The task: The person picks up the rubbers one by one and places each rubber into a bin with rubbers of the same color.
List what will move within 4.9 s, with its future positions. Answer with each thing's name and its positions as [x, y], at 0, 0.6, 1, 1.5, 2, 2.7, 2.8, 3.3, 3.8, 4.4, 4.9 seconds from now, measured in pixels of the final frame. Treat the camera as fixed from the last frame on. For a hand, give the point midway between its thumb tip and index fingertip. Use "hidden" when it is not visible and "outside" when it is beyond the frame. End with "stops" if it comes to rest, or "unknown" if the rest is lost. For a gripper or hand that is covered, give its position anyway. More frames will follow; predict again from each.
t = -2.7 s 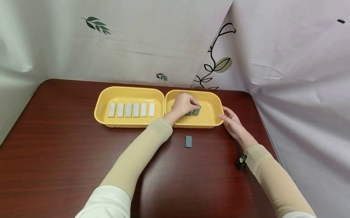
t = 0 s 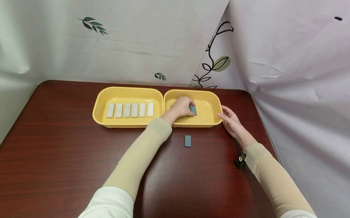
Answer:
left hand: [193, 111] [193, 110] [193, 109] [196, 103] [195, 108] [192, 123] [191, 124] [190, 131] [189, 140] stops

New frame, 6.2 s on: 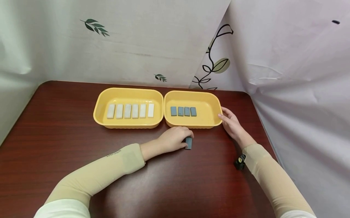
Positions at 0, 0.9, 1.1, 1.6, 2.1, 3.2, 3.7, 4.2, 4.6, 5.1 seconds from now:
gray rectangular rubber: [189, 143] [192, 143] [195, 140] [200, 127] [202, 115] [199, 111] stops
left hand: [189, 143] [194, 142] [196, 139] [200, 124] [202, 112] [199, 108] stops

